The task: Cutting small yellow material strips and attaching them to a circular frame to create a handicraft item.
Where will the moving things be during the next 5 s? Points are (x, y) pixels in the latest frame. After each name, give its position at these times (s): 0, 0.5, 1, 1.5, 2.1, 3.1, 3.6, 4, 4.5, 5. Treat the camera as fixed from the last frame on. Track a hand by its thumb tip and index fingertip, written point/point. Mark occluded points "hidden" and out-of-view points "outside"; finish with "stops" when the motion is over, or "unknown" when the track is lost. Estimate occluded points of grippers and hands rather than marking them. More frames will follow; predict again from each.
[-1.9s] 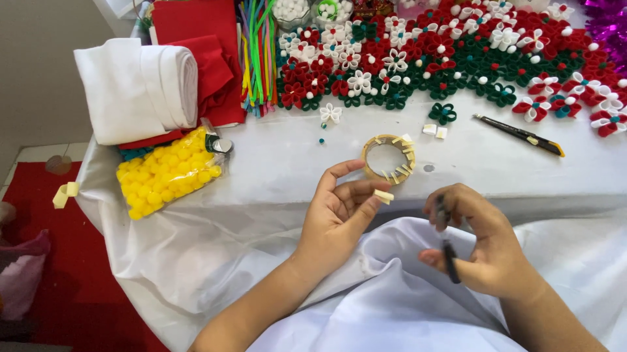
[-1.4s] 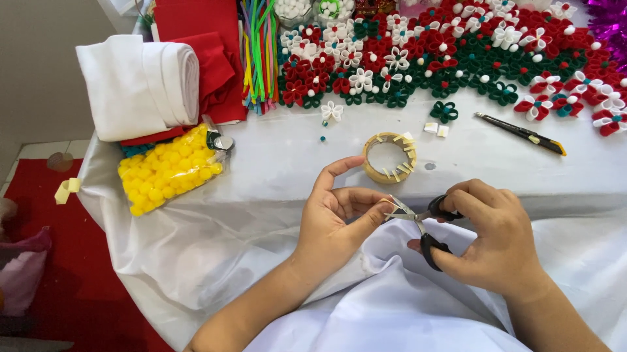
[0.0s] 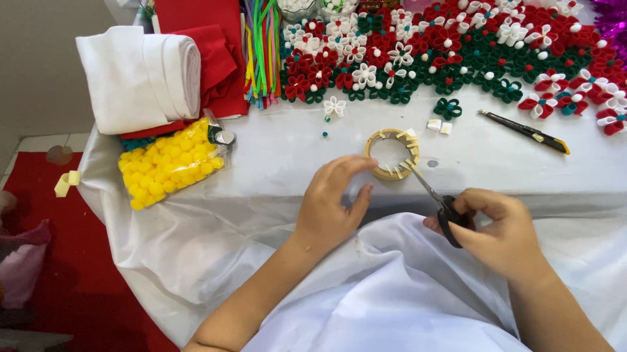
black-handled scissors: (441, 202) (414, 201) (416, 202) (419, 198) (434, 201) (422, 204) (422, 206) (424, 202) (410, 199) (406, 197)
small pale yellow tape piece: hidden hidden hidden (389, 175) (381, 173) (392, 192) (392, 194) (375, 172) (371, 172) (369, 173)
left hand: (369, 183)/(373, 166) (390, 174)/(382, 169) (386, 176)/(378, 172) (385, 176)/(379, 170) (377, 172)/(363, 141) (391, 189)/(364, 148) (390, 189)/(364, 150) (370, 178)/(356, 153) (366, 182)/(349, 154) (367, 175)/(347, 152)
right hand: (429, 222)/(464, 227) (402, 209)/(422, 232) (405, 209)/(428, 230) (427, 191)/(435, 228) (426, 223)/(428, 223) (420, 226)/(448, 218) (429, 225)/(456, 222) (413, 218)/(447, 232) (400, 201)/(418, 232) (416, 191)/(413, 232)

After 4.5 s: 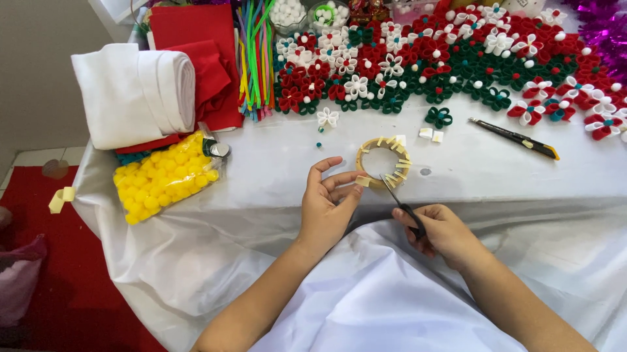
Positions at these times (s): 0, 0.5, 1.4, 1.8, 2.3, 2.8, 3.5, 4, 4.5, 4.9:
black-handled scissors: (403, 207) (398, 205) (404, 221) (404, 222) (406, 225) (404, 210) (395, 209) (414, 209) (457, 194) (439, 212)
small pale yellow tape piece: (362, 181) (361, 182) (373, 201) (376, 206) (377, 208) (374, 223) (380, 227) (361, 211) (364, 192) (368, 175)
left hand: (358, 191)/(341, 163) (359, 184)/(339, 162) (371, 202)/(347, 164) (374, 207)/(353, 163) (374, 209)/(356, 165) (369, 224)/(354, 178) (377, 232)/(362, 183) (357, 214)/(354, 167) (379, 187)/(373, 176) (371, 180)/(357, 147)
right hand: (392, 210)/(411, 240) (408, 198)/(406, 240) (401, 243)/(429, 236) (403, 244)/(438, 241) (407, 244)/(448, 240) (396, 220)/(419, 242) (393, 200)/(399, 242) (427, 201)/(422, 246) (475, 191)/(453, 238) (434, 225)/(440, 240)

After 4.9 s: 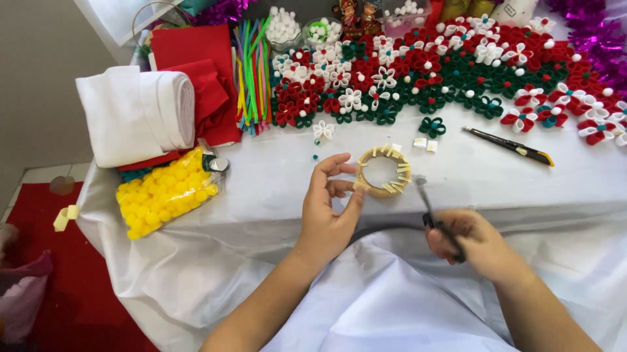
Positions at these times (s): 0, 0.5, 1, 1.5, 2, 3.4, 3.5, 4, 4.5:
black-handled scissors: (434, 221) (409, 232) (410, 231) (416, 220) (404, 215) (403, 217) (399, 220) (405, 225) (405, 227)
small pale yellow tape piece: (361, 187) (379, 208) (382, 210) hidden hidden hidden hidden (369, 201) (377, 208)
left hand: (364, 192)/(349, 160) (378, 214)/(355, 172) (378, 217)/(359, 175) (364, 207)/(362, 176) (373, 195)/(369, 186) (362, 193)/(366, 182) (361, 193)/(367, 181) (370, 202)/(352, 173) (375, 213)/(358, 177)
right hand: (429, 234)/(436, 249) (403, 252)/(434, 244) (406, 252)/(440, 247) (416, 242)/(454, 249) (396, 226)/(421, 251) (409, 208)/(413, 248) (406, 216)/(412, 254) (399, 246)/(433, 245) (402, 248)/(437, 243)

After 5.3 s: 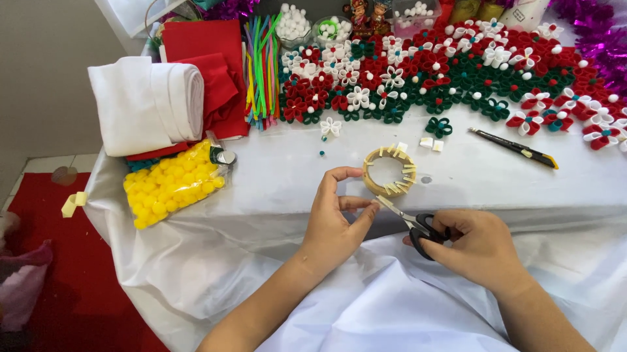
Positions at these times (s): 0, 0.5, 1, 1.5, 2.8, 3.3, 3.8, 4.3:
black-handled scissors: (413, 224) (400, 216) (399, 214) (402, 219) (454, 220) (457, 229) (451, 225) (436, 214)
small pale yellow tape piece: (383, 201) hidden hidden hidden (410, 224) (414, 235) (410, 235) (396, 214)
left hand: (375, 206)/(362, 177) (372, 186)/(369, 184) (373, 190)/(368, 185) (365, 189)/(359, 163) (399, 234)/(388, 190) (406, 234)/(402, 227) (402, 235)/(397, 232) (394, 220)/(387, 213)
right hand: (417, 241)/(451, 247) (389, 223)/(411, 249) (402, 210)/(411, 251) (424, 208)/(404, 251) (418, 235)/(455, 207) (422, 244)/(452, 217) (418, 240)/(445, 213) (404, 225)/(430, 203)

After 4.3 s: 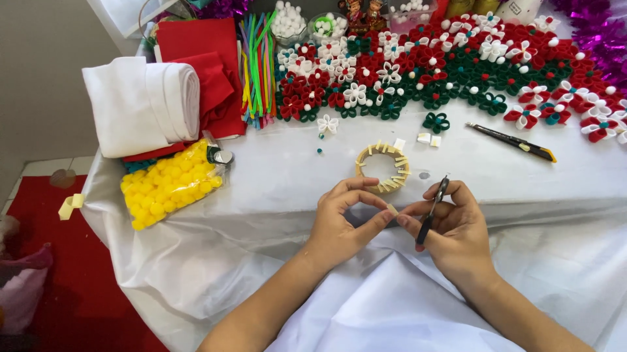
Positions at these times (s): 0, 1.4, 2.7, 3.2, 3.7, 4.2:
black-handled scissors: (433, 209) (416, 224) (420, 221) (418, 223) (435, 238) (431, 239)
left hand: (391, 216)/(384, 209) (375, 216)/(376, 207) (378, 214)/(379, 208) stops
right hand: (401, 220)/(427, 198) (407, 248)/(442, 239) (414, 247)/(447, 238) (411, 248)/(447, 241) (422, 258)/(459, 255) (421, 260)/(460, 256)

